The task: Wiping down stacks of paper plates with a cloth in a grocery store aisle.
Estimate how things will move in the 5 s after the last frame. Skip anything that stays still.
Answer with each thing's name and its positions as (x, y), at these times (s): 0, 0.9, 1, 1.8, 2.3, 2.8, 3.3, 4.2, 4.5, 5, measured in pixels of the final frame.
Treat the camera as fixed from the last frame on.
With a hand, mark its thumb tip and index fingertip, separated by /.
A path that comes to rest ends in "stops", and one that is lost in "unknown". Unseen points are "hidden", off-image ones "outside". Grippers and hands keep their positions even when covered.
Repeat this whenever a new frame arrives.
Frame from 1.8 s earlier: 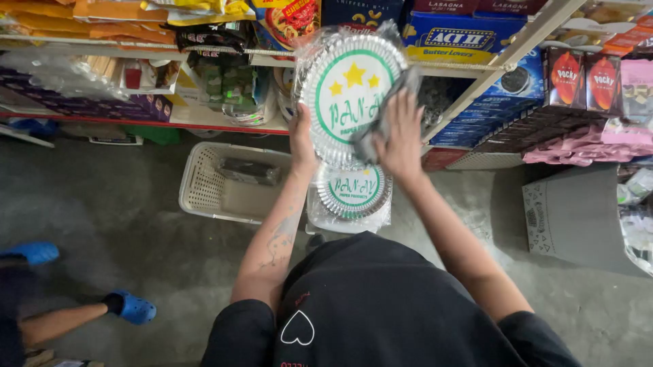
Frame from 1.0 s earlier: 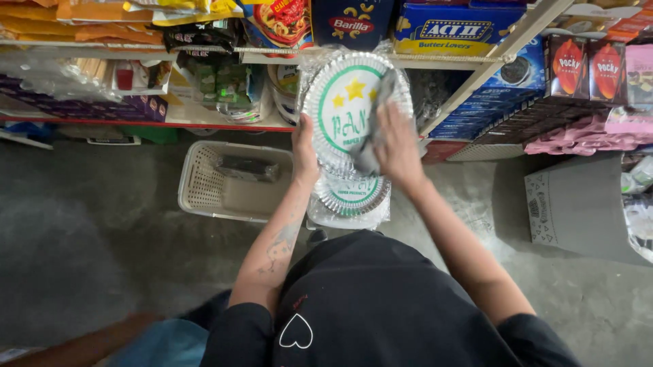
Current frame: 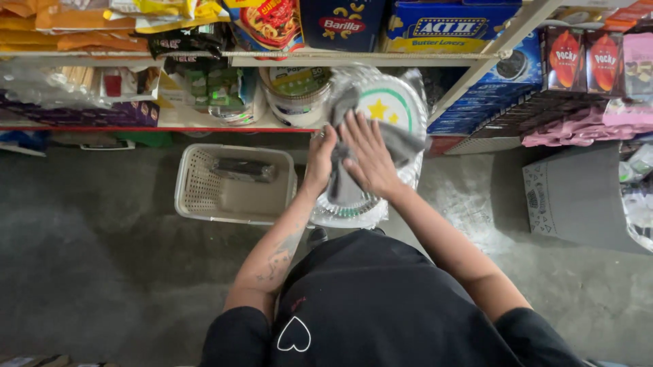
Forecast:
wrapped pack of silver paper plates: (377, 127) (373, 149) (361, 135) (384, 128) (397, 132) (372, 130) (367, 119) (361, 115) (365, 114) (378, 124)
gray cleaning cloth: (367, 145) (397, 127) (389, 130) (455, 95) (395, 116) (429, 102) (404, 81) (406, 114) (417, 133) (405, 113)
left hand: (330, 123)/(344, 131) (347, 125)/(357, 128) (330, 116)/(340, 119) (357, 161)/(356, 129) (365, 159)/(369, 142) (363, 148)/(353, 132) (360, 152)/(354, 131) (335, 149)/(320, 122) (312, 128)/(320, 122) (341, 136)/(349, 137)
right hand: (340, 161)/(340, 124) (368, 126)/(375, 91) (381, 140)/(382, 111) (463, 75)/(462, 72) (345, 153)/(334, 108) (421, 85)/(447, 66) (387, 98)/(386, 72) (408, 100)/(418, 70) (435, 122)/(437, 100) (407, 94)/(412, 61)

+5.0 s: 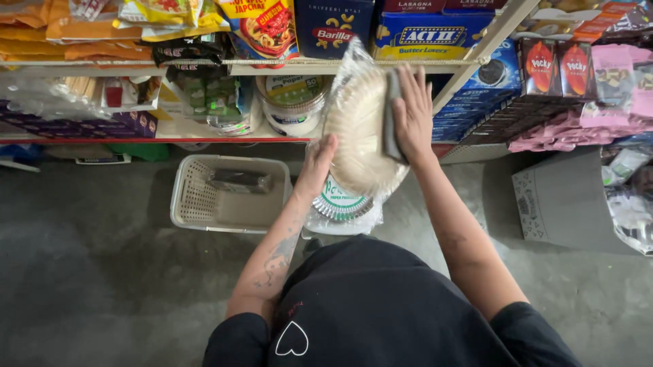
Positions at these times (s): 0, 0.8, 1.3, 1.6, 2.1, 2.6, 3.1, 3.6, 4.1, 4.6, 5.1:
wrapped pack of silver paper plates: (369, 128) (379, 149) (372, 125) (369, 121) (383, 149) (381, 140) (357, 109) (362, 106) (357, 112) (376, 126) (366, 116)
gray cleaning cloth: (395, 117) (376, 113) (411, 129) (361, 143) (420, 107) (400, 106) (384, 123) (352, 138) (367, 119) (390, 97) (406, 115)
left hand: (334, 140)/(342, 143) (348, 145)/(355, 138) (340, 122)/(350, 127) (346, 117)/(357, 121) (358, 130)/(350, 130) (337, 123)/(342, 138) (306, 101)/(314, 108) (301, 106)/(309, 109) (303, 112)/(315, 120) (333, 119)/(334, 118) (326, 110)/(333, 129)
right hand: (396, 99)/(399, 68) (369, 117)/(368, 86) (411, 118)/(423, 93) (355, 164)/(352, 138) (413, 102)/(423, 88) (386, 108)/(405, 76) (383, 118)/(383, 100) (318, 165)/(316, 133) (347, 143)/(350, 112) (374, 102)/(395, 63) (398, 108)/(415, 79)

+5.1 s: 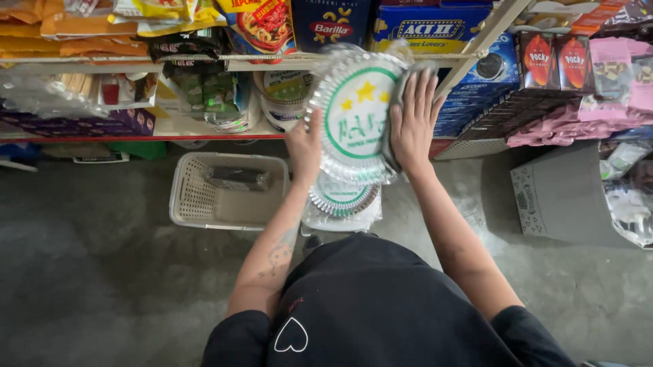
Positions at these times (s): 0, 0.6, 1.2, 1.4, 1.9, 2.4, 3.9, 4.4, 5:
wrapped pack of silver paper plates: (362, 114) (338, 105) (314, 101) (339, 117) (327, 119) (336, 125) (330, 106) (352, 128) (333, 149)
gray cleaning cloth: (402, 112) (386, 113) (349, 146) (328, 162) (370, 127) (371, 120) (340, 124) (340, 132) (359, 138)
left hand: (321, 109)/(329, 128) (284, 107)/(294, 114) (321, 106)/(311, 91) (293, 121)/(331, 114) (300, 144)/(309, 122) (309, 154)/(323, 135) (278, 106)/(281, 102) (299, 119)/(307, 136) (288, 125)/(295, 145)
right hand: (394, 105)/(410, 75) (370, 122)/(388, 89) (339, 167)/(345, 131) (329, 170)/(319, 139) (377, 107)/(385, 76) (361, 104)/(374, 68) (338, 148)/(327, 129) (326, 135)/(331, 100) (351, 120)/(361, 92)

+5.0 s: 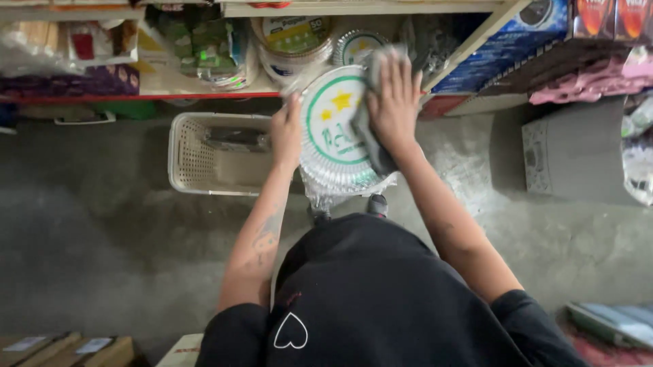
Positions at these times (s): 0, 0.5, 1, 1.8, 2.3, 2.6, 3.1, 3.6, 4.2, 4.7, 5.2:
wrapped pack of silver paper plates: (347, 127) (365, 122) (357, 81) (348, 92) (350, 63) stops
wrapped pack of silver paper plates: (345, 192) (345, 192) (345, 192) (345, 192) (345, 192) (339, 158) (360, 174) (401, 120) (410, 106) (387, 62) (385, 76)
gray cleaning cloth: (375, 114) (394, 177) (379, 123) (368, 112) (369, 131) (365, 131) (377, 137) (405, 83) (473, 86) (417, 90) (440, 55)
left hand: (296, 97)/(303, 120) (339, 125)/(323, 126) (331, 90)/(326, 89) (320, 105)/(323, 86) (314, 138)/(292, 140) (311, 148)/(305, 148) (334, 190)/(336, 179) (358, 160)/(366, 117) (357, 106)/(362, 104) (313, 80)/(330, 60) (317, 82)/(326, 98)
right hand: (369, 93)/(382, 59) (398, 162)/(402, 156) (383, 104)/(396, 96) (374, 102)/(371, 101) (370, 131)/(377, 106) (354, 157)/(358, 134) (368, 142)/(376, 119) (380, 100)/(397, 59) (449, 96)/(482, 51) (398, 105)/(405, 68) (396, 58)/(428, 6)

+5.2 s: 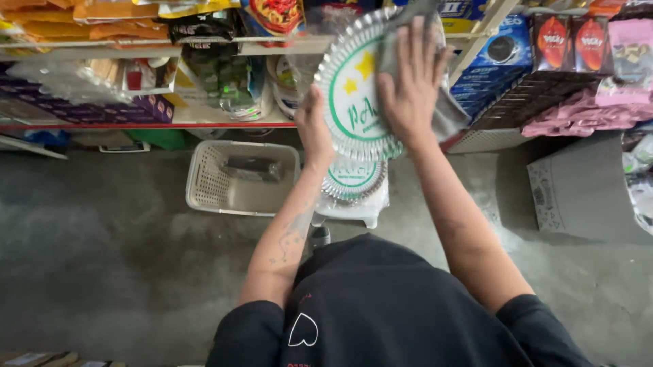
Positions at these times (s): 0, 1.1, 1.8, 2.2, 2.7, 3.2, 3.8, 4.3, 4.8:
wrapped pack of silver paper plates: (375, 87) (362, 92) (375, 76) (353, 90) (351, 102) (353, 106) (363, 122) (361, 106) (378, 123)
gray cleaning cloth: (418, 66) (407, 81) (366, 112) (414, 103) (350, 144) (383, 73) (385, 78) (388, 79) (388, 89)
left hand: (316, 90)/(324, 104) (315, 85)/(324, 98) (316, 73)/(321, 77) (304, 81)/(319, 97) (346, 113)/(340, 105) (343, 140)/(344, 105) (349, 145)/(354, 110) (344, 142)/(349, 120) (368, 148)/(373, 131)
right hand: (382, 70)/(405, 28) (378, 92)/(405, 58) (318, 127)/(323, 88) (400, 82)/(410, 63) (364, 149)/(360, 135) (385, 58)/(386, 25) (393, 46)/(383, 58) (379, 67)/(394, 26) (373, 62)/(394, 79)

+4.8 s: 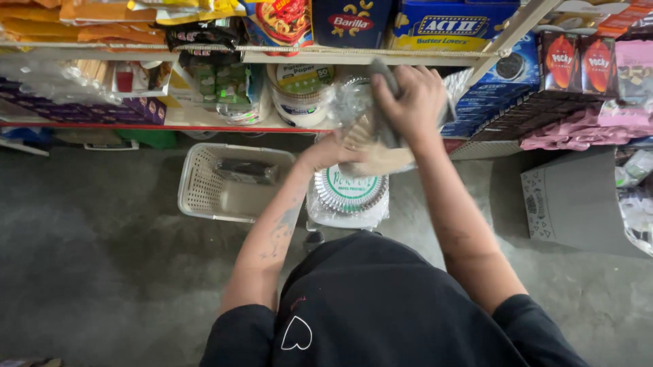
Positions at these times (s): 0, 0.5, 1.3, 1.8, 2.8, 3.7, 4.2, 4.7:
wrapped pack of silver paper plates: (383, 138) (364, 102) (355, 92) (378, 133) (354, 126) (364, 145) (327, 105) (344, 113)
gray cleaning cloth: (393, 104) (390, 67) (364, 106) (368, 124) (369, 126) (369, 91) (365, 96) (360, 76)
left hand: (371, 161)/(375, 142) (352, 139)/(348, 103) (328, 135)/(328, 109) (346, 160)/(343, 147) (320, 153)/(318, 121) (324, 118)/(291, 92) (275, 104)/(287, 108) (288, 113)/(298, 113)
right hand: (378, 78)/(398, 94) (392, 59)/(406, 21) (340, 135)/(344, 91) (331, 123)/(330, 87) (355, 124)/(358, 97) (358, 69)/(368, 61) (354, 99)/(365, 65) (344, 76)/(367, 40)

